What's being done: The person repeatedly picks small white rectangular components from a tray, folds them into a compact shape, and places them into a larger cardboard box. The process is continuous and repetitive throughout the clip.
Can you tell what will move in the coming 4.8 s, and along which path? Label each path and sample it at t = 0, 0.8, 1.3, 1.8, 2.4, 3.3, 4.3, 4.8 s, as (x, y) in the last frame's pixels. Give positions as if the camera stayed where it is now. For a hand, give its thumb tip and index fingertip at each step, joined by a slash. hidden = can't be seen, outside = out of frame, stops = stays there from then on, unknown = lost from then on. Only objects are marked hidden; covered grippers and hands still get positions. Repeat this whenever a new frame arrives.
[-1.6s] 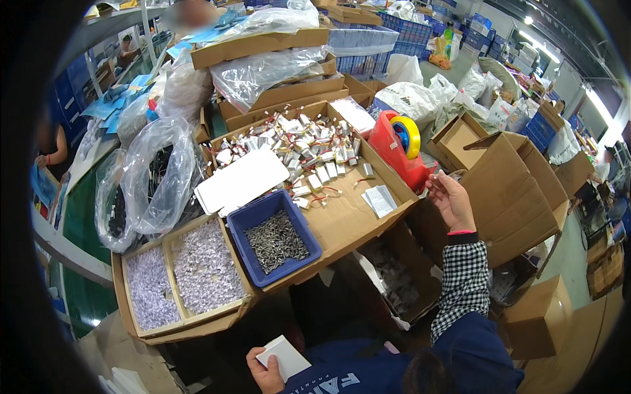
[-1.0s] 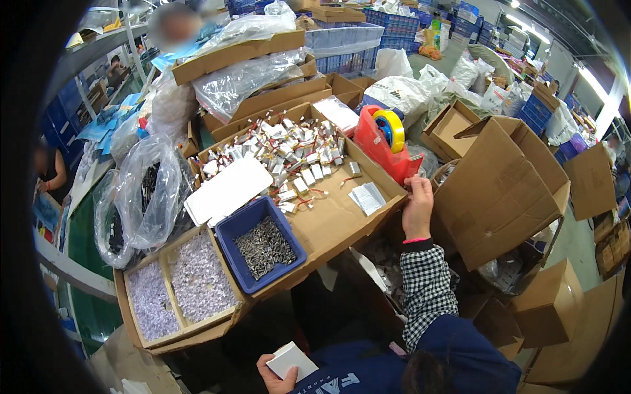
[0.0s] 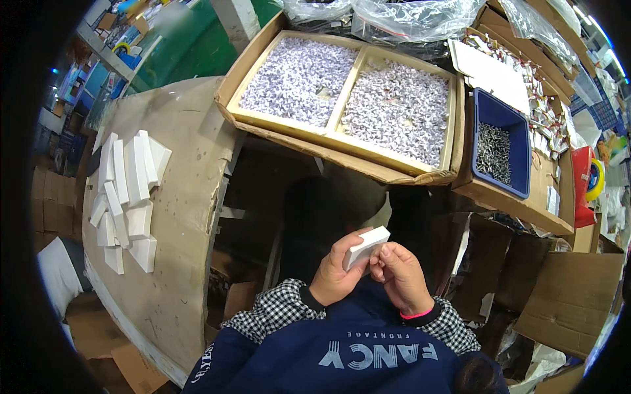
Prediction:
small white cardboard box: (366, 247) (366, 252) (365, 251) (359, 252) (355, 274) (138, 168) stops
left hand: (367, 262)/(362, 239) (367, 264)/(360, 243) (364, 265)/(365, 249) (359, 267)/(357, 246) (354, 264)/(354, 248) (347, 251)/(355, 240) (379, 256)/(383, 249) (383, 257)/(387, 250)
right hand: (386, 248)/(374, 257) (379, 254)/(371, 259) (374, 252)/(366, 261) (359, 257)/(372, 258) (354, 293)/(362, 262) (160, 214)/(162, 190) (520, 149)/(518, 141) (504, 115)/(491, 65)

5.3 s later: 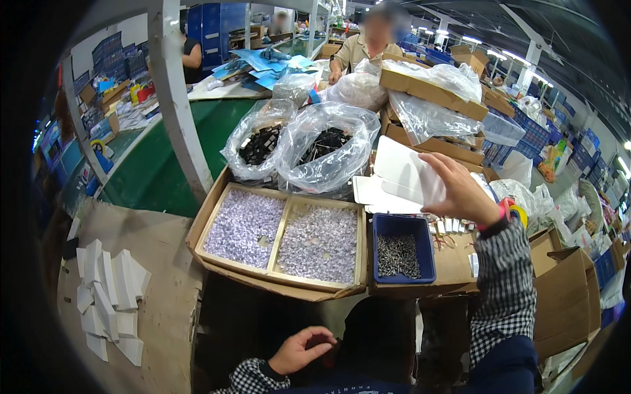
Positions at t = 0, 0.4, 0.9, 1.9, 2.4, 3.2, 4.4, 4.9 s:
white folding carton: (407, 173) (333, 333) (338, 348) (346, 351) (352, 346) (346, 361) (338, 361) (335, 352)
left hand: (328, 346)/(332, 334) (350, 384)/(341, 304) (332, 369)/(320, 328) (349, 379)/(334, 328) (348, 381)/(337, 341) (347, 388)/(342, 342) (349, 381)/(331, 338) (339, 368)/(326, 328)
right hand: (423, 217)/(419, 159) (342, 377)/(341, 316) (355, 354)/(347, 327) (345, 375)/(338, 325) (350, 362)/(346, 325) (347, 381)/(333, 342) (349, 368)/(339, 350) (350, 344)/(349, 338)

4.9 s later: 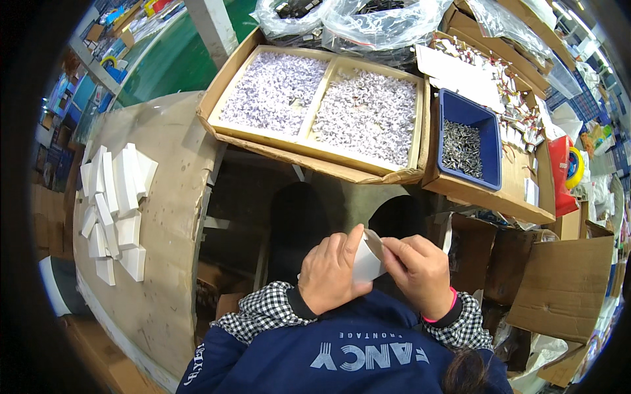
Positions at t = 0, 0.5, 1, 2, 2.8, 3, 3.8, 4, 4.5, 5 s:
white folding carton: (367, 258) (368, 247) (370, 264) (368, 267) (369, 264) (370, 265) (376, 273) (373, 273) (341, 290) (349, 287)
left hand: (364, 279)/(361, 225) (364, 272)/(360, 217) (370, 282)/(369, 228) (370, 288)/(377, 238) (379, 284)/(373, 237) (380, 281)/(366, 231) (379, 289)/(373, 234) (378, 285)/(370, 232) (325, 285)/(374, 285) (343, 290)/(382, 288)
right hand: (387, 251)/(387, 243) (384, 233)/(385, 227) (379, 256)/(373, 235) (385, 265)/(381, 250) (368, 274)/(378, 249) (369, 269)/(378, 248) (385, 262)/(382, 243) (383, 266)/(380, 245) (357, 276)/(353, 256) (364, 272)/(367, 254)

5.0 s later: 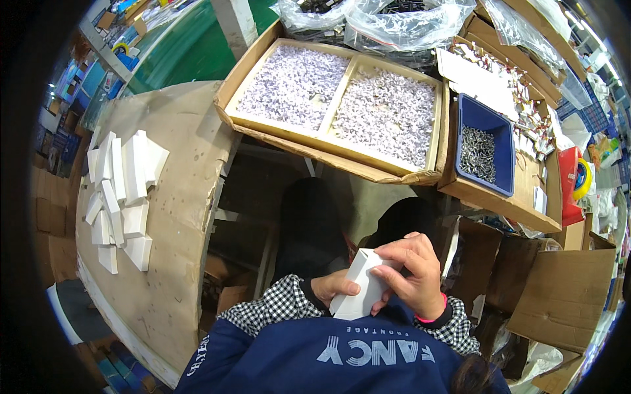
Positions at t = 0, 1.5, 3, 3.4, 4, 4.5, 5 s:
white folding carton: (360, 286) (361, 301) (381, 269) (375, 265) (366, 259) (366, 262) (367, 265)
left hand: (355, 288)/(392, 288) (325, 317)/(384, 306) (370, 260)/(374, 250) (359, 251)/(363, 240) (349, 238)/(351, 227) stops
right hand: (376, 270)/(381, 253) (374, 305)/(384, 292) (398, 265)/(395, 251) (412, 272)/(416, 239) (583, 209)/(574, 210) (582, 204)/(579, 206) (578, 228)/(573, 225)

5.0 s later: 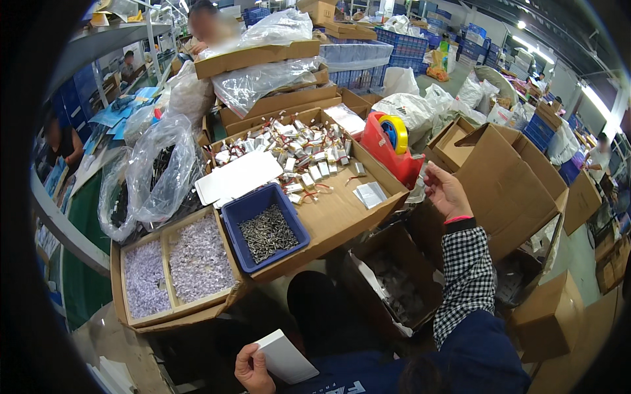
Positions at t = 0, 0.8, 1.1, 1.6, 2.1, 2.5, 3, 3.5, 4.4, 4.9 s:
white folding carton: (286, 358) (287, 358) (288, 359) (273, 360) (260, 348) (252, 346) stops
left hand: (259, 353)/(254, 343) (259, 353)/(255, 344) (259, 354)/(255, 344) (247, 357)/(241, 349) (266, 353)/(249, 345) (266, 356)/(243, 349) (270, 359)/(241, 352) (272, 359)/(241, 354) (265, 358)/(245, 353) (256, 359)/(233, 351)
right hand: (433, 163)/(427, 166) (418, 170)/(413, 173) (417, 171)/(412, 172) (438, 190)/(432, 196) (273, 338)/(279, 343) (262, 342)/(266, 347) (259, 346)/(265, 349) (259, 347)/(266, 350) (253, 347)/(257, 341) (269, 363)/(267, 336)

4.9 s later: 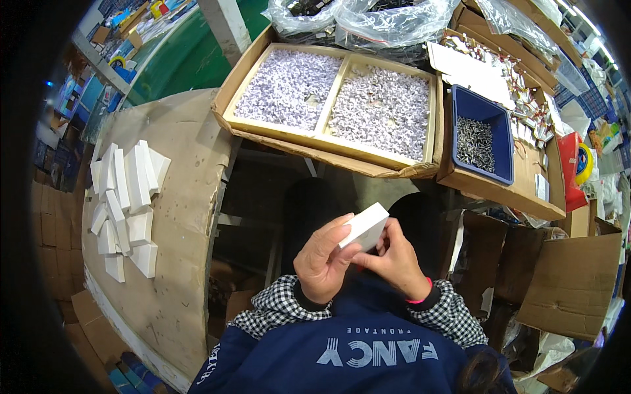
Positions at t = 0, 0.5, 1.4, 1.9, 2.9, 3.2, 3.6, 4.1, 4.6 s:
white folding carton: (363, 230) (368, 260) (367, 253) (361, 241) (360, 240) (367, 238) (378, 240) (374, 241) (374, 234)
small white sachet: (543, 187) (543, 187) (543, 187) (543, 187) (543, 187) (541, 192) (554, 176) (525, 150) (526, 161)
small silver battery with wires: (545, 162) (545, 162) (545, 162) (545, 162) (542, 159) (542, 172) (558, 167) hidden hidden
left hand: (362, 249)/(349, 226) (371, 267)/(356, 229) (367, 227)/(387, 225) (380, 281)/(362, 218) (375, 272)/(360, 214) (381, 269)/(370, 211) (389, 278)/(381, 214) (384, 273)/(378, 213) (387, 268)/(371, 206)
right hand: (353, 256)/(373, 228) (380, 253)/(373, 236) (389, 230)/(380, 206) (408, 249)/(403, 237) (540, 163)/(538, 159) (541, 186)/(536, 181) (555, 171)/(556, 164) (518, 155)/(510, 134) (518, 161)/(514, 147)

